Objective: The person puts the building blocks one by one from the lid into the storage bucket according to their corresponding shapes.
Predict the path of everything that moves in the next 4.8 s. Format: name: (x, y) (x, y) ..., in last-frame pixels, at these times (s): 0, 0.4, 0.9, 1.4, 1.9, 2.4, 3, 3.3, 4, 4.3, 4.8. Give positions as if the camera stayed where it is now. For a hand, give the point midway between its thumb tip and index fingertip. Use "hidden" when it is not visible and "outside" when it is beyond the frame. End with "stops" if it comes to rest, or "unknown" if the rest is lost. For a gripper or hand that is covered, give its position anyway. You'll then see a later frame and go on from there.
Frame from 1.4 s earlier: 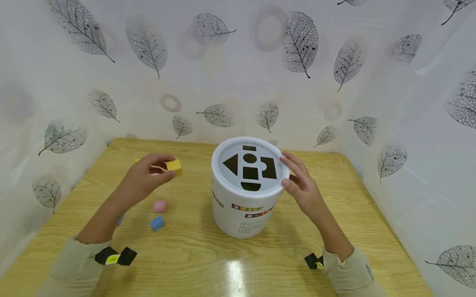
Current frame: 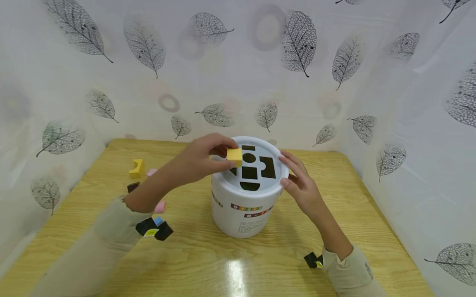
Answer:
yellow cube block: (234, 157) (249, 164) (251, 168) hidden hidden hidden hidden hidden hidden hidden hidden
pink cube block: (152, 172) (152, 172) (152, 172) (152, 172) (152, 172) (152, 172) (152, 172) (152, 172) (152, 175) (156, 173) (161, 175)
left hand: (236, 158) (250, 165) (253, 169) (250, 169) (230, 162) (188, 155) (157, 161) (153, 165) (154, 173) (158, 172) (164, 173)

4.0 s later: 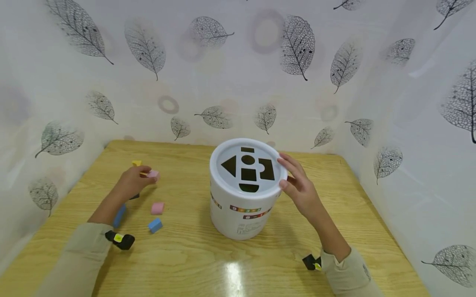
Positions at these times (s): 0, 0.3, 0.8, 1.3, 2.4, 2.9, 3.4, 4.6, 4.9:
pink cube block: (152, 176) (156, 174) (161, 176) (163, 176) (176, 162) (187, 156) (203, 152) (252, 169) (251, 170)
left hand: (154, 174) (157, 174) (163, 174) (164, 174) (179, 161) (189, 155) (205, 153) (253, 171) (252, 172)

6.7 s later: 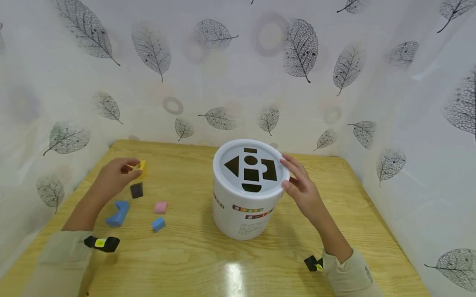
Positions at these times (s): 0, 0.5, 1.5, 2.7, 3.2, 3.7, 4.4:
yellow arch block: (140, 169) (139, 169) (140, 170) (183, 148) (219, 145) (256, 156) (268, 168)
left hand: (140, 167) (140, 171) (141, 172) (185, 153) (219, 152) (257, 162) (268, 170)

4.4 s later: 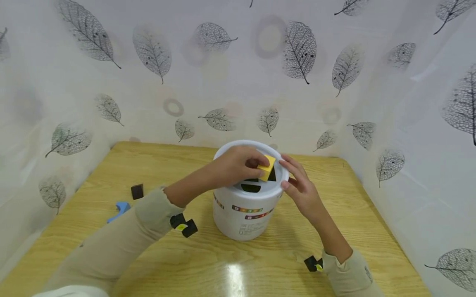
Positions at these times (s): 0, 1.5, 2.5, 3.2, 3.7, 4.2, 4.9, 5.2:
blue arch block: (120, 210) (120, 210) (120, 210) (120, 210) (120, 210) (120, 210) (120, 220) (122, 221)
left hand: (267, 171) (269, 173) (195, 162) (137, 183) (122, 201) (122, 211) (119, 220) (119, 220)

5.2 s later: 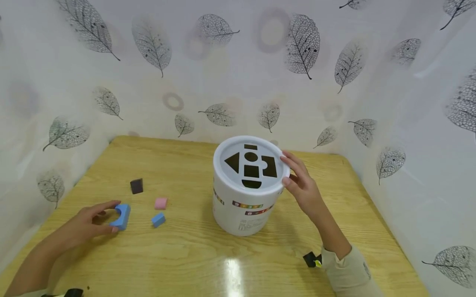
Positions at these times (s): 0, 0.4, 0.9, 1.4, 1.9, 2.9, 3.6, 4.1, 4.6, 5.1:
blue arch block: (122, 216) (121, 215) (130, 201) (157, 184) (191, 168) (252, 156) (272, 162) (273, 163) hidden hidden
left hand: (118, 215) (118, 213) (128, 198) (154, 180) (189, 166) (252, 155) (271, 160) (271, 161) (250, 154) (194, 152)

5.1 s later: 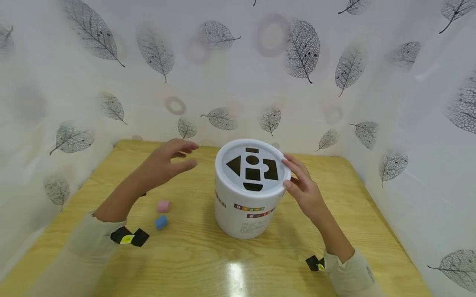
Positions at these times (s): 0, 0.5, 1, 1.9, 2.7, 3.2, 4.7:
dark brown triangular block: (144, 195) (144, 195) (144, 195) (141, 190) (138, 187) (139, 185) (149, 186)
left hand: (196, 155) (152, 173) (144, 180) (146, 185) (140, 182) (144, 183) (157, 188)

